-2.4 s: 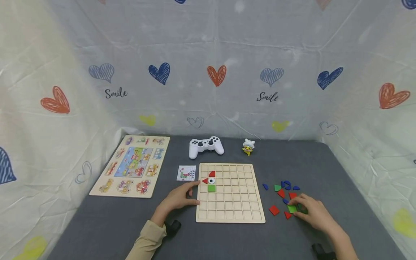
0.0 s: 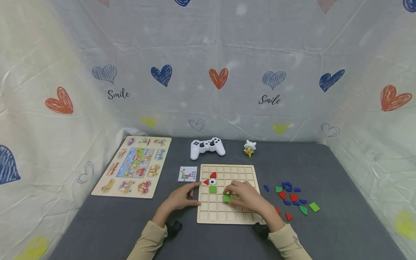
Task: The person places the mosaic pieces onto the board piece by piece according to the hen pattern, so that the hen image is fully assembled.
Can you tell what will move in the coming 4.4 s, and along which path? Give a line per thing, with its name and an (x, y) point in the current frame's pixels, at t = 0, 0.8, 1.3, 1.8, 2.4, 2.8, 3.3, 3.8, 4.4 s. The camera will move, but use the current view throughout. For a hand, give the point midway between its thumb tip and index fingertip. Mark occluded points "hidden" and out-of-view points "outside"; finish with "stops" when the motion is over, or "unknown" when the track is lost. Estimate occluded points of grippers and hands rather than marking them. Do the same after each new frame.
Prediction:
light green square tile: (227, 198) (213, 197) stops
right hand: (224, 199) (211, 199) (209, 200) (219, 200) (238, 197) (256, 193) (272, 191) (275, 190) (272, 190)

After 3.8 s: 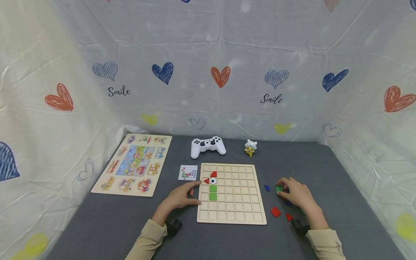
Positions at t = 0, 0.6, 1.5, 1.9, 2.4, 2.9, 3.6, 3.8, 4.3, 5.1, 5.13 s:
dark green quarter-circle tile: (279, 188) (276, 188) (253, 186) (239, 191) (227, 195) (220, 198) (216, 200) (215, 202) (214, 204) stops
right hand: (276, 191) (273, 190) (249, 189) (236, 193) (222, 197) (214, 200) (216, 201) (215, 202) (213, 206) (225, 203) (226, 203)

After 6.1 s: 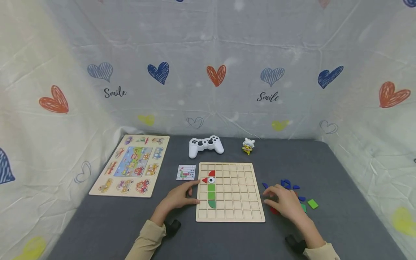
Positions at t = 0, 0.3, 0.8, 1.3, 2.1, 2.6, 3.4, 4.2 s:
light green square tile: (313, 204) (313, 204) (313, 204) (313, 204) (305, 203) (284, 198) (251, 197) (229, 199)
right hand: (263, 199) (276, 201) (298, 203) (308, 208) (303, 207) (282, 200) (249, 200) (227, 201)

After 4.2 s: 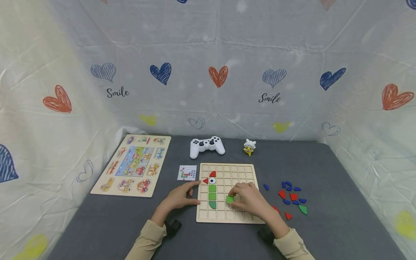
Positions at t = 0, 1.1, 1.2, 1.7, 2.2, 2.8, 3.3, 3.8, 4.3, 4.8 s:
light green square tile: (230, 199) (221, 205) stops
right hand: (228, 202) (218, 208) (219, 208) (220, 208) (220, 207) (227, 205) (249, 203) (272, 203) (297, 210) (304, 214)

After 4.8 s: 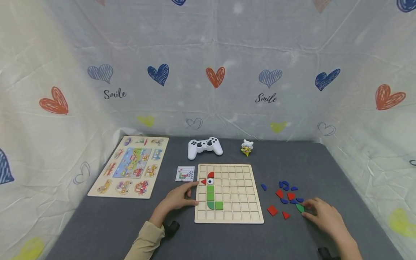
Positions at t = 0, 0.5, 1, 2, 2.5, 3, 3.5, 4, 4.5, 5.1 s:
dark green quarter-circle tile: (300, 208) (295, 206) (276, 200) (237, 204) (229, 207) stops
right hand: (301, 213) (295, 210) (275, 203) (238, 204) (228, 205) (225, 206) (227, 203) (240, 199) (257, 200) (275, 205)

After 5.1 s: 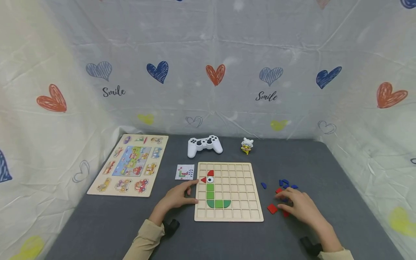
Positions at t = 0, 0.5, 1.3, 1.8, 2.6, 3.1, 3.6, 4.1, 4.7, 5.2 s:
red quarter-circle tile: (279, 191) (279, 191) (279, 192) (275, 193) (254, 191) (239, 192) (228, 192) (222, 192) (219, 193) (219, 195)
right hand: (275, 203) (280, 197) (277, 194) (273, 194) (252, 193) (236, 193) (226, 193) (221, 193) stops

